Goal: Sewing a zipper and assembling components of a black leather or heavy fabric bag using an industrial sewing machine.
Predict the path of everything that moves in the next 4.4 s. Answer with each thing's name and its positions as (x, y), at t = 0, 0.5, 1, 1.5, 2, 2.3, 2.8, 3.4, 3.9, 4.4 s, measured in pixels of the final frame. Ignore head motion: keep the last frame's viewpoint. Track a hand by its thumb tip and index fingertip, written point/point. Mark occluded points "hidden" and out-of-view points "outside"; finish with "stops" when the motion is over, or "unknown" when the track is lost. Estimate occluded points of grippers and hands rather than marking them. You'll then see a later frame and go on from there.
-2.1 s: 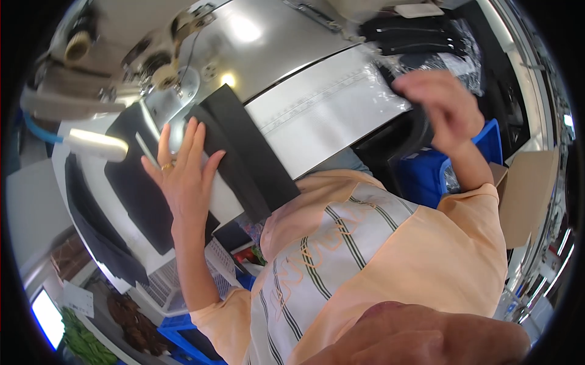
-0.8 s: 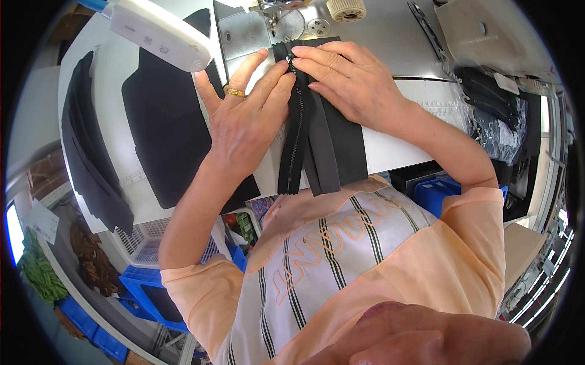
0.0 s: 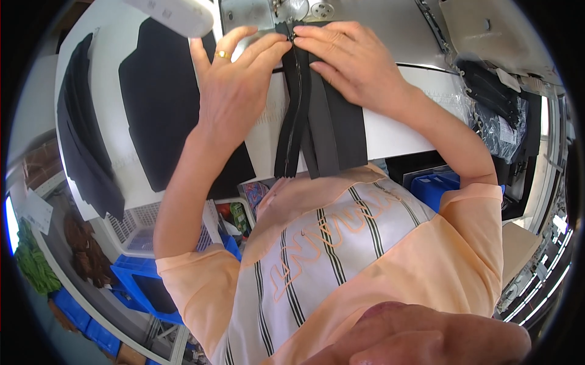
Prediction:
black zipper with metal teeth: (296, 102) (304, 105) (308, 103) (313, 106) (308, 103) (339, 102) (347, 102) (376, 101) (364, 100) (309, 97)
folded black rectangular lining piece: (335, 111) (334, 95) (338, 95) (346, 114) (341, 112) (363, 109) (369, 112) (393, 112) (385, 113) (351, 116)
black fabric panel with zipper slot: (169, 109) (169, 109) (169, 109) (169, 109) (169, 109) (184, 101) (184, 100) (258, 106) (261, 104) (267, 105)
left hand: (262, 63)/(280, 49) (261, 52)/(281, 40) (286, 70)/(283, 48) (294, 91)/(285, 42) (277, 114)/(265, 70) (232, 195)/(211, 159) (222, 179)/(232, 149) (308, 171)/(315, 150) (286, 184)/(293, 160) (288, 200)/(305, 169)
right hand: (316, 68)/(303, 44) (325, 181)/(310, 164) (332, 170)/(317, 161) (312, 78)/(305, 41) (306, 78)/(301, 50) (338, 80)/(334, 52) (353, 80)/(350, 53) (383, 78)/(384, 53) (368, 80)/(370, 53) (324, 71)/(314, 50)

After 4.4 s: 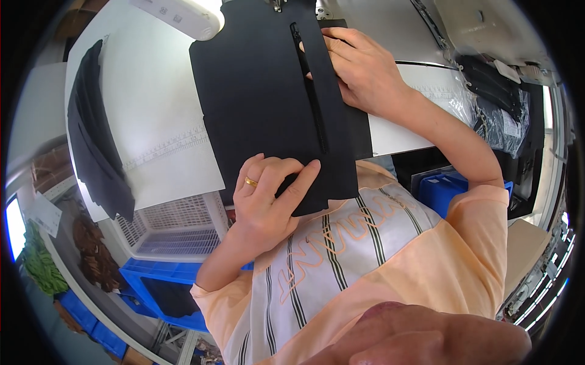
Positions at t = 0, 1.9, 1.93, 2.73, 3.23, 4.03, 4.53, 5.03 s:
folded black rectangular lining piece: (355, 114) (354, 114) (354, 114) (354, 112) (355, 113) (353, 113) (354, 109) (351, 99)
left hand: (295, 197)/(311, 166) (300, 189)/(312, 163) (299, 189)/(312, 163) (314, 206)/(314, 165) (287, 70)/(289, 48) (288, 68)/(295, 43) (301, 79)/(295, 46) (304, 80)/(295, 45)
right hand: (327, 72)/(315, 52) (326, 67)/(315, 45) (326, 67)/(315, 45) (321, 66)/(313, 44) (324, 65)/(316, 46) (325, 69)/(317, 49) (326, 70)/(314, 47) (325, 57)/(320, 26)

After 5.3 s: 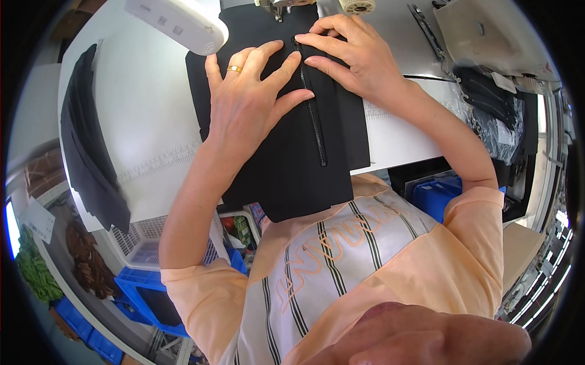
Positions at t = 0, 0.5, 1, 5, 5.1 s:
black zipper with metal teeth: (311, 109) (310, 109) (310, 108) (307, 87) (304, 89)
folded black rectangular lining piece: (352, 117) (351, 119) (351, 115) (347, 87) (343, 89)
black fabric panel with zipper slot: (276, 123) (275, 121) (275, 123) (274, 103) (271, 104)
left hand: (303, 93)/(295, 58) (303, 96)/(295, 60) (303, 95)/(296, 60) (298, 72)/(288, 37) (294, 74)/(283, 41)
right hand: (310, 61)/(301, 41) (314, 70)/(307, 50) (312, 48)/(299, 40) unknown

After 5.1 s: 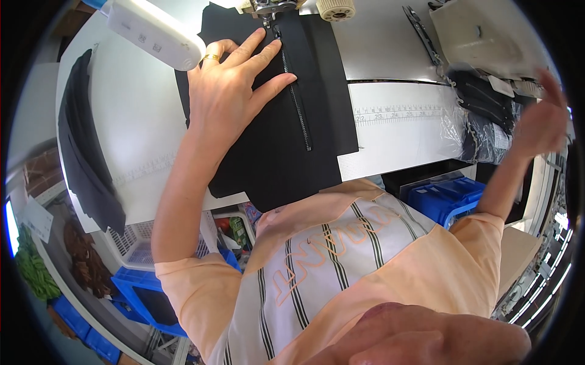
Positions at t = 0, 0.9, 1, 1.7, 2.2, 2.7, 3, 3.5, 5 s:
black zipper with metal teeth: (294, 93) (295, 94) (294, 95) (296, 94) (296, 94) (292, 86) (290, 86) (289, 85) (289, 79)
folded black rectangular lining piece: (335, 93) (335, 100) (335, 101) (338, 107) (336, 102) (335, 97) stops
black fabric panel with zipper slot: (261, 109) (262, 109) (262, 109) (263, 109) (262, 110) (259, 102) (258, 103) (256, 102) (257, 99)

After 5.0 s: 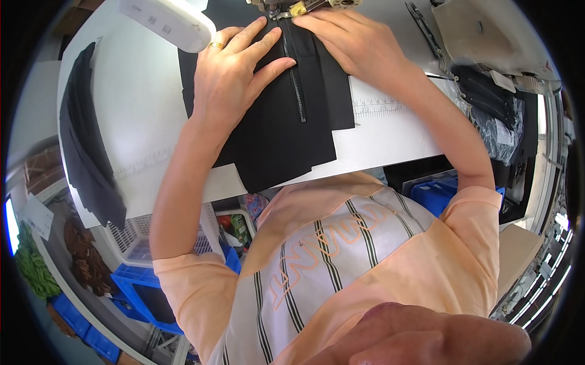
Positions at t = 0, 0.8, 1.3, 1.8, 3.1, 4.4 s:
black zipper with metal teeth: (292, 71) (297, 105) (297, 108) (297, 98) (292, 72) (290, 64)
folded black rectangular lining piece: (336, 89) (335, 77) (335, 77) (335, 77) (335, 77) (333, 54)
black fabric panel with zipper slot: (261, 89) (246, 71) (240, 70) (235, 71) (255, 84) (251, 78)
left hand: (286, 63)/(275, 32) (269, 108)/(274, 87) (274, 98)/(272, 85) (270, 95)/(258, 83) (289, 156)/(295, 132) (313, 171)/(298, 130)
right hand: (324, 43)/(304, 26) (343, 156)/(348, 149) (315, 128)/(308, 123) (312, 137)/(309, 131) (313, 173)/(309, 153) (329, 125)/(311, 111)

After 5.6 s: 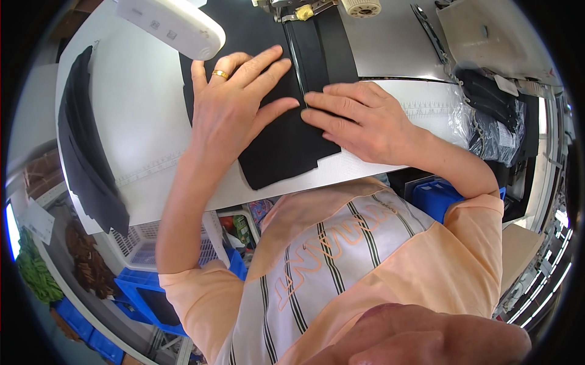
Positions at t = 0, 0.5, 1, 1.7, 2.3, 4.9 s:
black zipper with metal teeth: (295, 57) (291, 40) (287, 30) hidden hidden (351, 59)
folded black rectangular lining piece: (338, 51) (331, 33) (328, 19) hidden hidden (332, 99)
black fabric panel with zipper slot: (261, 78) (258, 56) (253, 33) (252, 18) (249, 16) (339, 39)
left hand: (286, 101)/(282, 63) (278, 64)/(274, 37) (282, 71)/(279, 47) (285, 56)/(280, 32) (279, 53)/(275, 31) (263, 86)/(277, 68)
right hand: (330, 131)/(312, 115) (320, 100)/(301, 81) (315, 77)/(293, 51) (331, 22)/(318, 29) (306, 53)/(297, 31) (375, 114)/(374, 78)

